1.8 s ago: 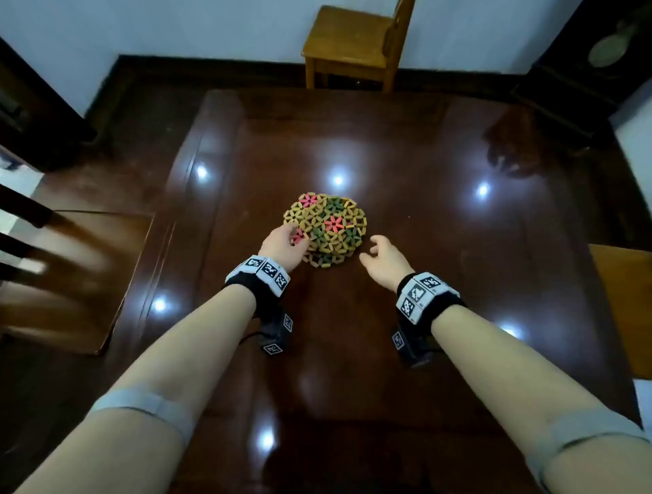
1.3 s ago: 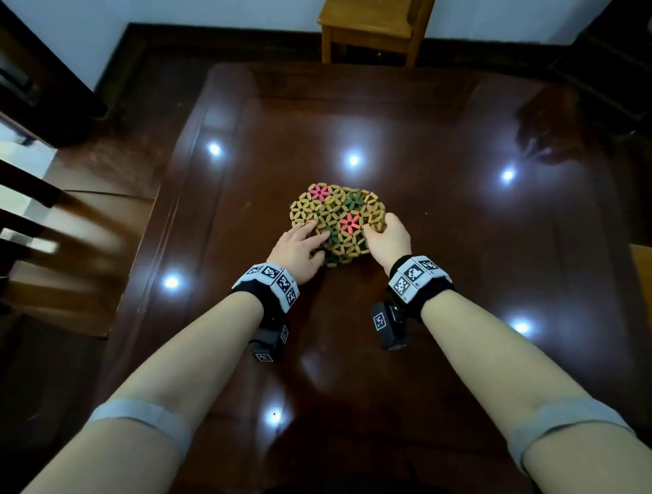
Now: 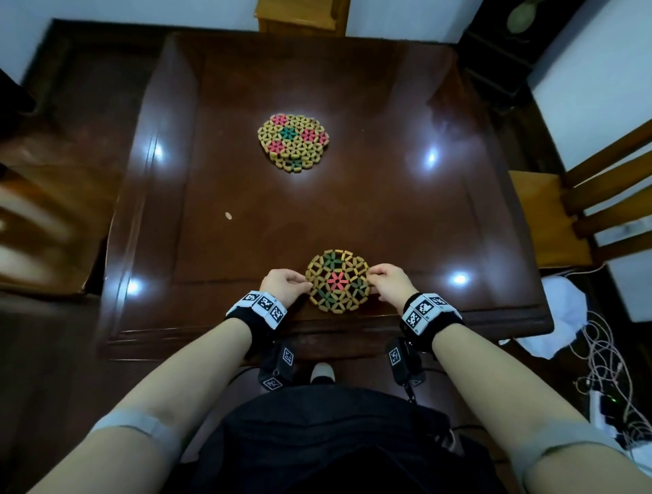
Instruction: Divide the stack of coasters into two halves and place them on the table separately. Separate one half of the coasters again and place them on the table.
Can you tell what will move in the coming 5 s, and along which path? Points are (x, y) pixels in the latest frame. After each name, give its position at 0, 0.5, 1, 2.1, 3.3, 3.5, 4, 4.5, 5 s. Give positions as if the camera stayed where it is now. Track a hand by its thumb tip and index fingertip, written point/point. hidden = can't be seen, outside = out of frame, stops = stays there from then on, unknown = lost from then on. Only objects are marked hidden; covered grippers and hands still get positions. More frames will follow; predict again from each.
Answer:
large bamboo coaster with green center: (289, 135) (289, 135) (289, 135) (289, 135) (289, 135) (289, 135) (289, 135) (291, 133) (303, 134)
left hand: (312, 282)/(308, 281) (329, 298)/(322, 267) (327, 307)/(321, 273) (184, 274)/(195, 267) (114, 194)/(129, 195) (125, 186)/(137, 186) (187, 159)/(207, 139) (270, 119)/(279, 111) (288, 116)/(296, 112)
right hand: (367, 275)/(365, 271) (371, 291)/(361, 273) (376, 298)/(360, 280) (256, 278)/(243, 274) (158, 258)/(149, 250) (155, 259)/(151, 251) (207, 206)/(209, 204) (266, 137)/(291, 153) (292, 123)/(306, 149)

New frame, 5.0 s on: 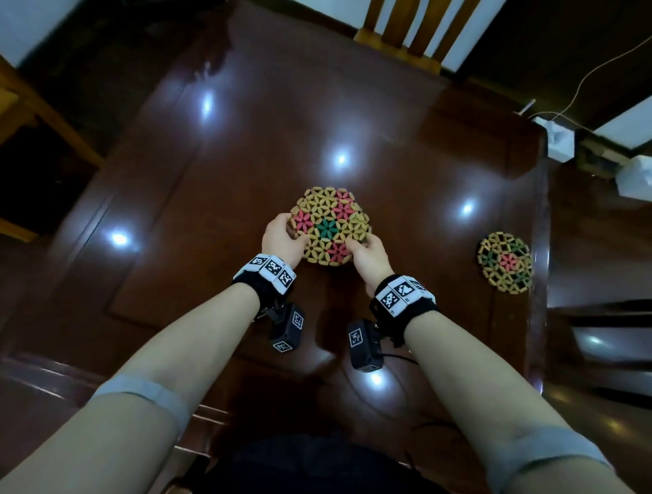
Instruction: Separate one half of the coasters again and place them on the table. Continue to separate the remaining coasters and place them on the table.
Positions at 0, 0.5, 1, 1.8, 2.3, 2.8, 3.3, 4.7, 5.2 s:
large bamboo coaster with green center: (327, 227) (333, 268) (327, 379) (308, 382) (305, 385) stops
large bamboo coaster with green center: hidden (328, 215) (328, 215) (328, 215) (328, 215) (328, 215) (328, 215) (323, 220) (229, 250)
left hand: (307, 235)/(298, 222) (300, 249)/(300, 263) (298, 370)/(284, 380) (282, 402)/(297, 362) (279, 406)/(295, 362) (278, 404)/(293, 360) (287, 361)/(295, 329) (298, 220)/(294, 216) (188, 269)/(177, 264)
right hand: (345, 235)/(357, 234) (359, 266)/(364, 285) (354, 401)/(358, 376) (329, 414)/(340, 366) (326, 416)/(335, 368) (324, 415)/(333, 368) (328, 402)/(339, 352) (353, 237)/(370, 227) (235, 277)/(248, 261)

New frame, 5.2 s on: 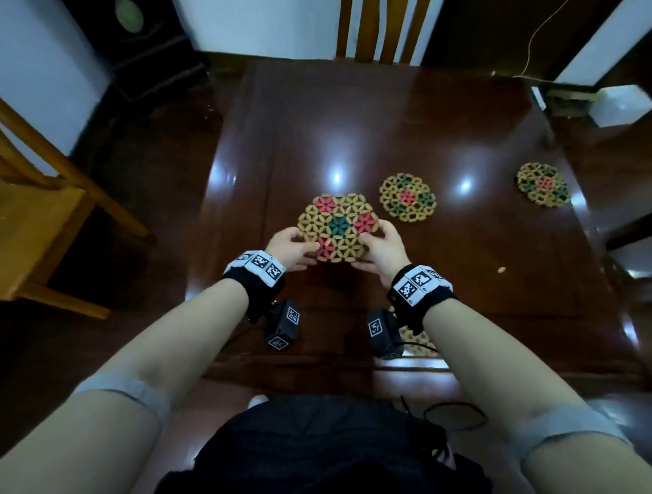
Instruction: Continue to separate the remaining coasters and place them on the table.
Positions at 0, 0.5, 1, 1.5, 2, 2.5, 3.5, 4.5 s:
large bamboo coaster with green center: (338, 226) (246, 262) (206, 237) (120, 219) (174, 167) (261, 161) (274, 160) (264, 163)
left hand: (320, 243)/(311, 241) (221, 247)/(213, 237) (190, 230)/(169, 208) (99, 206)/(111, 202) (157, 162)/(153, 155) (249, 147)/(254, 144) (275, 143)/(287, 138) (251, 156)/(285, 155)
right hand: (360, 236)/(362, 223) (272, 254)/(267, 234) (228, 224)/(220, 205) (136, 194)/(161, 191) (192, 179)/(208, 183) (264, 179)/(287, 180) (270, 177)/(296, 187) (250, 181)/(287, 186)

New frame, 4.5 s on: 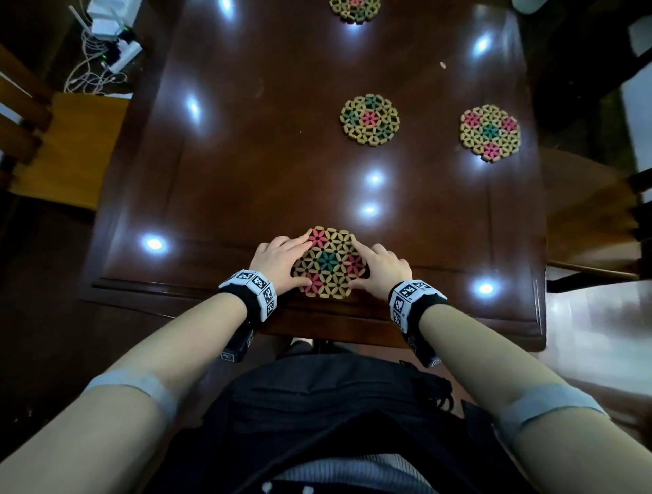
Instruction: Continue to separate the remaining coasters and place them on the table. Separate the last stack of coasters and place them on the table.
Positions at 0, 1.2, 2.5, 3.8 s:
small round bamboo coaster with pink center: (370, 119) (370, 119) (352, 149) (159, 226)
left hand: (314, 279)/(311, 237) (312, 280)/(311, 238) (341, 136)/(312, 124) (106, 208)/(113, 204)
right hand: (348, 282)/(355, 239) (347, 283)/(354, 240) (373, 156)/(365, 145) (170, 217)/(170, 224)

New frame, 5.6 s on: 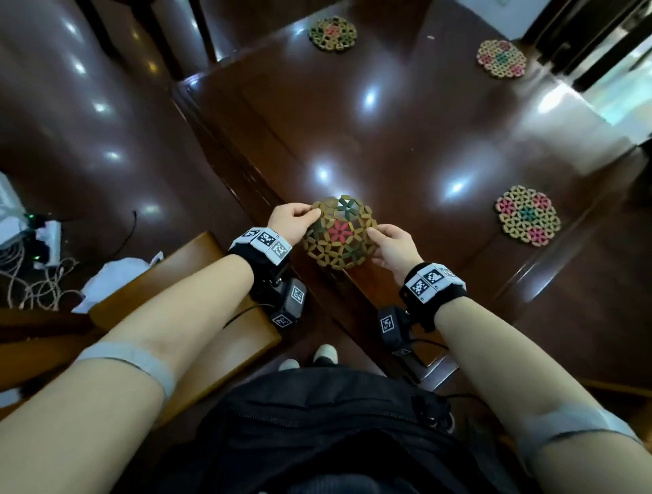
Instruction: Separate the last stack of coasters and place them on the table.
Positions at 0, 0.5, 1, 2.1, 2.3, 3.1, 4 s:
small round bamboo coaster with pink center: (339, 232) (348, 202) (352, 181) (321, 183) (317, 183) (312, 186) (310, 184)
left hand: (319, 210)/(317, 209) (324, 176)/(324, 174) (337, 158)/(340, 154) (303, 179)/(332, 163) (299, 179)/(329, 164) (292, 182)/(323, 166) (301, 180)/(327, 164)
right hand: (367, 229)/(365, 231) (375, 206)/(374, 202) (372, 194)/(378, 186) (319, 201)/(351, 183) (312, 203)/(347, 185) (307, 207)/(341, 187) (308, 197)/(341, 180)

